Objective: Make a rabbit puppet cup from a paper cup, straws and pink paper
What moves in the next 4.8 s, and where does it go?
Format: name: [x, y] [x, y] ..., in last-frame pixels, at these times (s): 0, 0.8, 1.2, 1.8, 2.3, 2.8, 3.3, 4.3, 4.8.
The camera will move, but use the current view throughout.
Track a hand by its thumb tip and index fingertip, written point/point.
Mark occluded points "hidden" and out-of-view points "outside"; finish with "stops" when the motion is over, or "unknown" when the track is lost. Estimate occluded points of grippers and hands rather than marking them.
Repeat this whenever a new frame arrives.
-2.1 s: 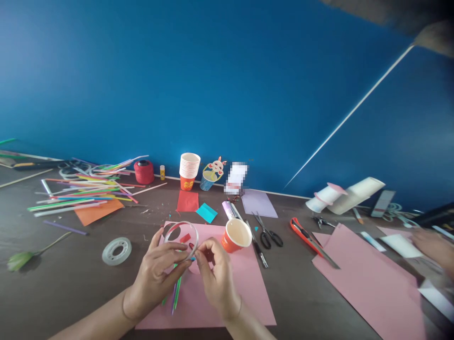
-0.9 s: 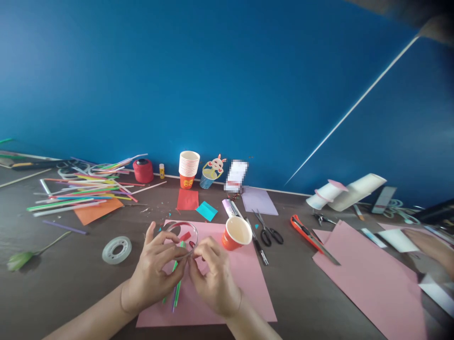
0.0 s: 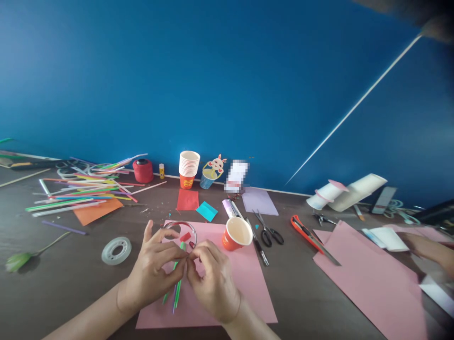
thin roll of double-sided tape: [179, 239] [176, 243] [177, 246] [177, 251] [131, 203] [129, 214] stops
pink paper rabbit face: [195, 262] [195, 262] [195, 262] [195, 262] [195, 262] [195, 262] [203, 261] [199, 246] [197, 237]
small white piece of tape: hidden hidden hidden hidden [209, 244] [211, 238] [213, 235] [215, 231] [196, 239]
left hand: [180, 256]/[185, 261] [175, 258]/[178, 268] [176, 257]/[178, 263] [177, 258]/[178, 264] [139, 211]/[141, 211] [189, 266]/[193, 257] [189, 266]/[199, 264] [203, 267]/[203, 267] [191, 237]/[189, 239]
right hand: [195, 260]/[191, 263] [190, 262]/[187, 270] [190, 262]/[187, 269] [190, 266]/[190, 275] [211, 250]/[212, 254] [213, 252]/[213, 247] [215, 251]/[215, 243] [216, 250]/[217, 239] [200, 262]/[200, 247]

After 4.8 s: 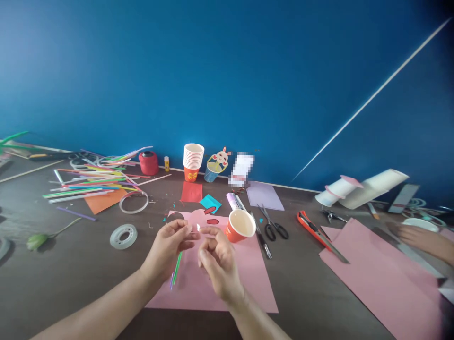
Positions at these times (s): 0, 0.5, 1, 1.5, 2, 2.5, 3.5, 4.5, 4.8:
pink paper rabbit face: [198, 223] [198, 225] [197, 230] [198, 230] [198, 230] [198, 230] [195, 230] [194, 240] [193, 239]
left hand: [194, 226]/[192, 228] [196, 230]/[197, 227] [197, 235]/[199, 233] [197, 235]/[199, 236] [194, 231]/[198, 233] [195, 235]/[198, 237] [192, 230]/[189, 234] [195, 237]/[196, 242] [195, 237]/[197, 242]
right hand: [202, 250]/[202, 236] [202, 245]/[200, 234] [200, 246]/[200, 237] [199, 247]/[200, 237] [203, 235]/[203, 239] [203, 232]/[203, 237] [203, 240]/[206, 230] [198, 240]/[205, 250] [198, 240]/[204, 249]

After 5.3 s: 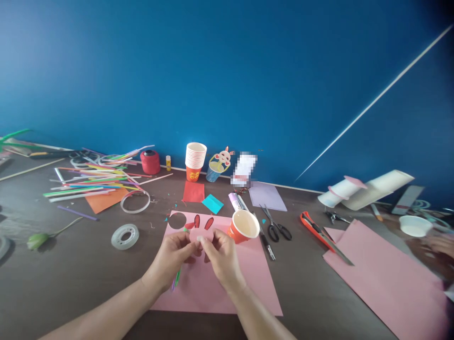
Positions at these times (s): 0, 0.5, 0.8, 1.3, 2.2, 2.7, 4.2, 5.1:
left hand: [201, 241]/[200, 247] [200, 240]/[198, 247] [200, 239]/[200, 246] [197, 235]/[200, 244] [198, 236]/[204, 238] [198, 235]/[204, 240] [198, 235]/[200, 246] [197, 234]/[196, 246]
right hand: [202, 236]/[205, 246] [202, 241]/[210, 249] [203, 239]/[209, 248] [205, 240]/[199, 240] [207, 240]/[202, 242] [205, 241]/[199, 242] [199, 243]/[193, 243] [199, 244]/[196, 247]

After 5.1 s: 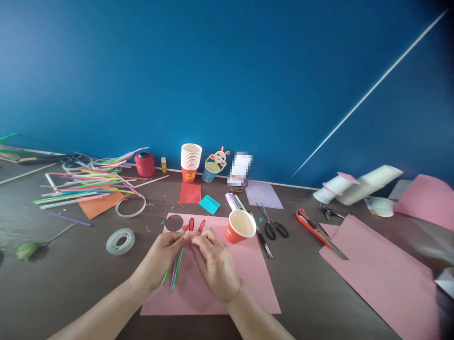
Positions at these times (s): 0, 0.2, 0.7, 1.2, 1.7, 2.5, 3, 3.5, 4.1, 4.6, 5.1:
pink paper rabbit face: [194, 236] [194, 237] [194, 237] [194, 236] [195, 239] [191, 233] [170, 208] [183, 216] [194, 231] [198, 232] [195, 234]
bunch of green and purple straws: [174, 266] [174, 266] [174, 266] [174, 266] [174, 266] [174, 266] [174, 266] [174, 266] [174, 266] [174, 266] [168, 254]
left hand: [194, 236]/[193, 248] [193, 236]/[192, 248] [191, 235]/[187, 249] [191, 237]/[187, 251] [196, 244]/[194, 257] [188, 232]/[183, 243] [168, 215]/[168, 214] [181, 223]/[180, 222] [187, 235]/[191, 216] [183, 226]/[179, 215] [184, 240]/[189, 226]
right hand: [196, 246]/[193, 249] [197, 246]/[192, 248] [198, 246]/[193, 248] [200, 243]/[197, 246] [199, 241]/[199, 244] [200, 239]/[204, 247] [188, 292]/[178, 286] [193, 231]/[197, 220] [193, 231]/[186, 226] [203, 225]/[204, 226] [200, 223]/[199, 217]

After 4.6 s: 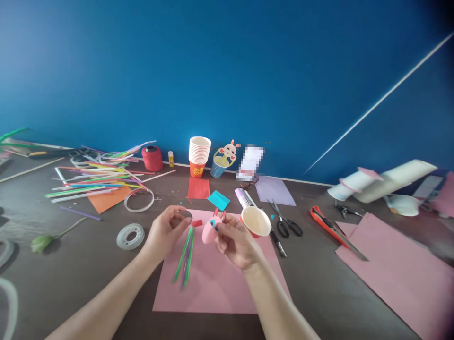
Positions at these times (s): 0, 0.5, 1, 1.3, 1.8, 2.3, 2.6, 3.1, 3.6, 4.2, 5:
pink paper rabbit face: [211, 230] [206, 232] [208, 225] [232, 236] [212, 234] [206, 229] [204, 231] [202, 233] [200, 233] [199, 232] [202, 225]
bunch of green and purple straws: [186, 256] [183, 256] [194, 261] [195, 243] [196, 254] [196, 263] [197, 263] [197, 260] [194, 259] [193, 263] [201, 259]
left hand: [193, 224]/[189, 212] [195, 237]/[200, 223] [204, 235]/[205, 231] [203, 241]/[205, 234] [203, 244]/[206, 235] [203, 241]/[205, 230] [203, 242]/[207, 228] [203, 235]/[203, 232] [200, 234]/[201, 232] [201, 232]/[202, 235] [206, 236]/[207, 225]
right hand: [216, 224]/[216, 224] [212, 221]/[210, 215] [216, 219]/[216, 211] [232, 225]/[220, 213] [219, 225]/[215, 214] [213, 222]/[215, 209] [211, 224]/[215, 209] [209, 229]/[213, 211] [204, 232]/[205, 237] [203, 230]/[204, 237] [205, 227]/[209, 236]

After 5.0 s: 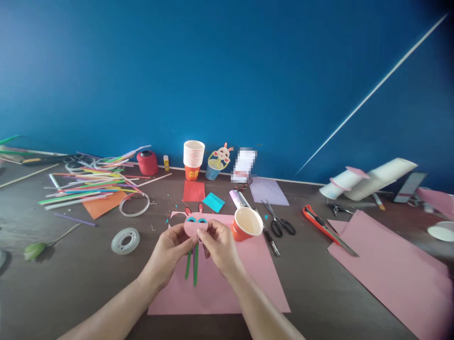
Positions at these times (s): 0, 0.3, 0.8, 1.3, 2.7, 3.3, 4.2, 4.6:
pink paper rabbit face: [196, 226] [190, 219] [189, 210] [241, 187] [264, 192] [258, 199] [255, 201] [251, 204]
bunch of green and purple straws: [193, 259] [193, 253] [190, 240] [233, 220] [253, 211] [248, 212] [254, 223] [254, 226]
left hand: [199, 236]/[201, 226] [195, 230]/[196, 220] [197, 229]/[200, 226] [246, 208]/[245, 212] [262, 205]/[269, 202] [249, 212]/[256, 203] [262, 218]/[260, 215] [259, 223]/[256, 218]
right hand: [198, 228]/[203, 236] [195, 231]/[200, 236] [192, 241]/[194, 247] [245, 220]/[244, 224] [257, 214]/[256, 218] [253, 216]/[252, 218] [263, 222]/[263, 221] [251, 255]/[272, 224]

